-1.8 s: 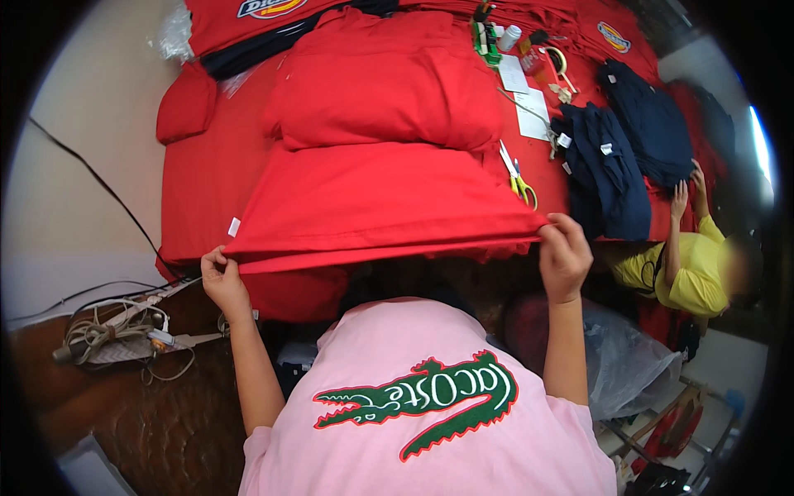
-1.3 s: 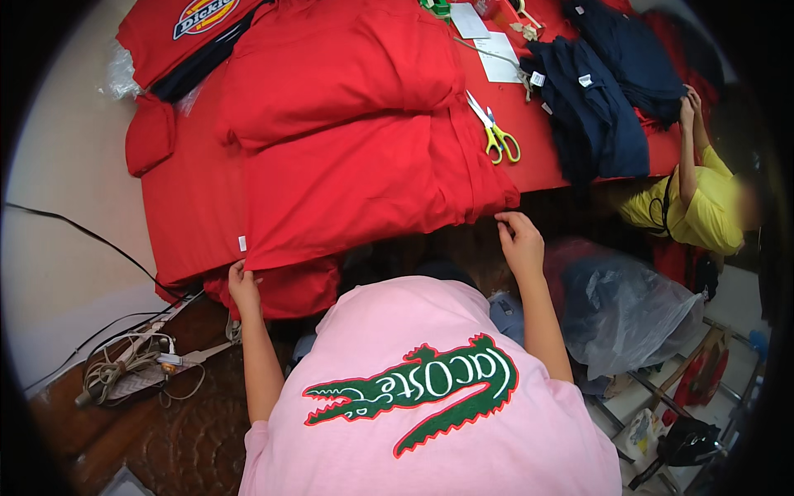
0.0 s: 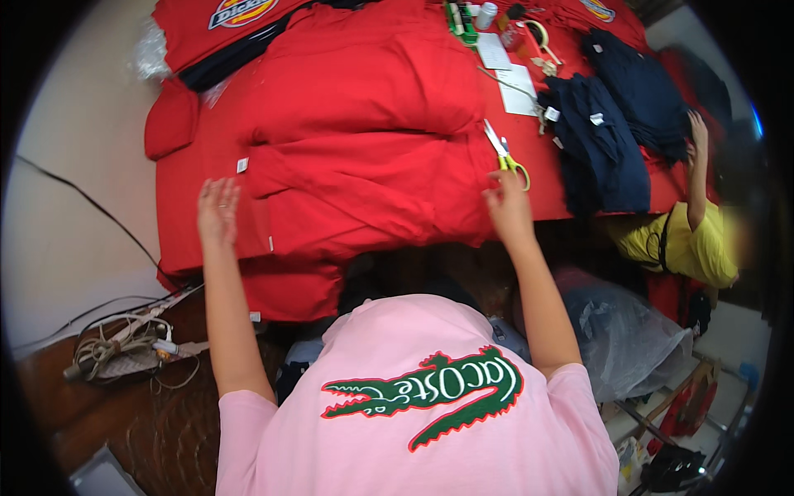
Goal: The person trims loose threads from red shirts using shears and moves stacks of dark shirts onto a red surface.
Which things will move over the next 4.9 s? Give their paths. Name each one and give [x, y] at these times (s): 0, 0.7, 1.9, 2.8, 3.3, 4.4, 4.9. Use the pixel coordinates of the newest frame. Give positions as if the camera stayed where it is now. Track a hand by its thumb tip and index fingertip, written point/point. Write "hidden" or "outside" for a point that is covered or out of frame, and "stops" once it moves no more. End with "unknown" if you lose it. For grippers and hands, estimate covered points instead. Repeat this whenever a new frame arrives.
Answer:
yellow-handled shears: [506, 157] [510, 161] [446, 252] [431, 259] [434, 257] [440, 245] [428, 251]
left hand: [210, 185]/[212, 180] [383, 227]/[380, 230] [380, 267]/[376, 262] [358, 236]/[356, 238] [350, 220]/[343, 220] [374, 223]/[353, 180] [386, 232]/[368, 190]
right hand: [487, 189]/[494, 177] [512, 177]/[521, 184] [448, 280]/[466, 264] [441, 280]/[456, 272] [446, 281]/[458, 273] [445, 277]/[465, 262] [436, 282]/[453, 263]

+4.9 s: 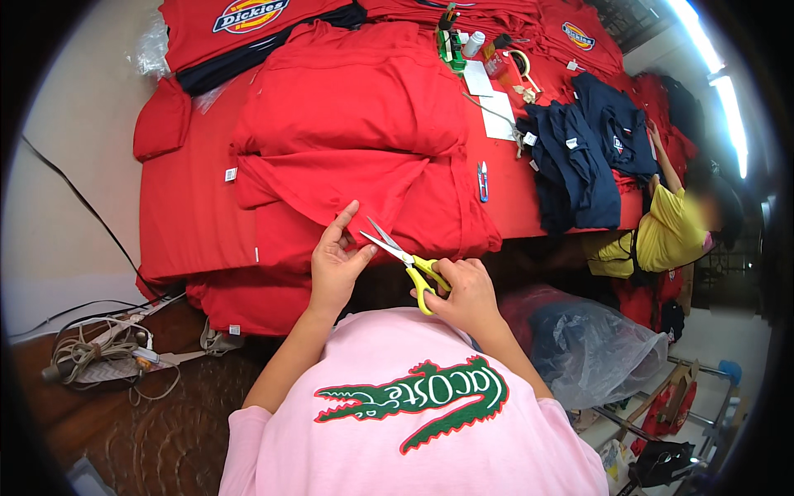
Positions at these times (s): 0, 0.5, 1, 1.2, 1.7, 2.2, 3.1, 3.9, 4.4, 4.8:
yellow-handled shears: [413, 264] [419, 261] [411, 263] [406, 260] [409, 263] [410, 259] [390, 254] [381, 248] [374, 247] [373, 250]
red T-shirt: [360, 196] [353, 196] [351, 191] stops
left hand: [373, 246]/[356, 206] [366, 245]/[350, 207] [370, 248]/[347, 202] [374, 251]/[350, 203] [368, 244]/[339, 201] [374, 247]/[348, 203] [359, 243]/[329, 203] [352, 243]/[323, 203] [347, 241]/[314, 203] [334, 234]/[308, 203]
right hand: [419, 294]/[435, 276] [425, 292]/[442, 278] [417, 292]/[436, 279] [411, 289]/[431, 275] [414, 292]/[434, 284] [417, 287]/[434, 279] [399, 281]/[416, 269] [395, 271]/[407, 262] [387, 269]/[400, 258] [386, 275]/[400, 264]

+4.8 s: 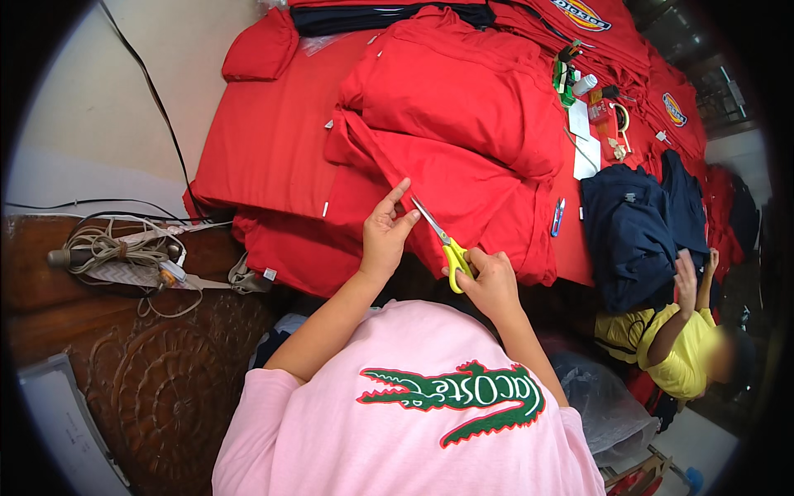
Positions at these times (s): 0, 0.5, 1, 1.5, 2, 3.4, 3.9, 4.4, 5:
yellow-handled shears: [449, 246] [455, 237] [524, 245] [509, 273] [508, 267] [418, 231] [465, 206] [503, 191] [509, 210]
red T-shirt: [444, 179] [442, 183] [442, 193] [428, 206] [428, 203] [440, 190] [452, 213] [450, 205] [475, 212]
left hand: [419, 217]/[403, 178] [426, 223]/[403, 179] [392, 172]/[387, 159] [319, 201]/[321, 188] [304, 210]/[304, 208] [357, 202]/[337, 168] [336, 196]/[313, 175] [353, 189]/[337, 166] [408, 192]/[373, 165]
right hand: [453, 273]/[468, 267] [455, 266]/[466, 263] [501, 252]/[516, 240] [514, 291]/[520, 281] [519, 284]/[524, 273] [432, 258]/[443, 239] [454, 231]/[471, 230] [500, 209]/[507, 210] [624, 285]/[630, 292]

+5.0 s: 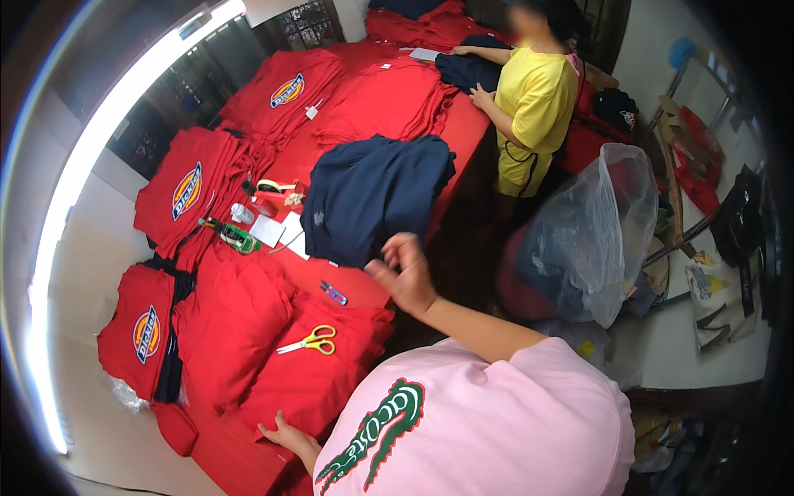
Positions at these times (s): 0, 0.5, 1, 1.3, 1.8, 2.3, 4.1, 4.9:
stack of navy shirts: [375, 198] [374, 204] [374, 206] [378, 209] [377, 206] [362, 190] [388, 234] [337, 182]
left hand: [277, 411]/[258, 419] [336, 347]/[320, 342] [360, 355]/[352, 351] [377, 368]/[371, 364] [410, 366]/[403, 365] [409, 366]/[402, 364] [373, 274]/[375, 269] [284, 172]/[296, 164]
right hand: [370, 266]/[387, 250] [401, 185]/[398, 189] [405, 192]/[419, 188] [423, 188]/[410, 199] [409, 196]/[400, 203] [390, 145]/[376, 156] [455, 191]/[456, 190] [415, 143]/[418, 116]

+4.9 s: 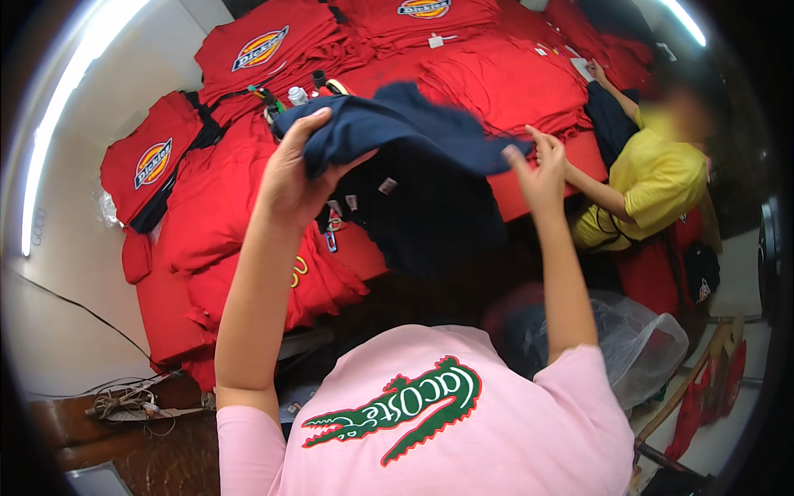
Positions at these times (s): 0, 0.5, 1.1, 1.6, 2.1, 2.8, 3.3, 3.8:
stack of navy shirts: [397, 136] [412, 75] [438, 200] [439, 200] [429, 221] [212, 239] [131, 311] [141, 312]
left hand: [320, 109]/[345, 102] [314, 31]/[336, 29] [384, 255]/[387, 239] [391, 215]/[361, 212] [392, 225]/[400, 213] [185, 305]/[198, 269] [156, 362]/[162, 358] [182, 293]/[171, 276]
right hand: [509, 154]/[534, 129] [534, 111]/[533, 93] [518, 264]/[511, 237] [510, 169]/[498, 176] [502, 212]/[478, 214] [237, 202]/[245, 209] [107, 258]/[110, 244] [272, 265]/[270, 263]

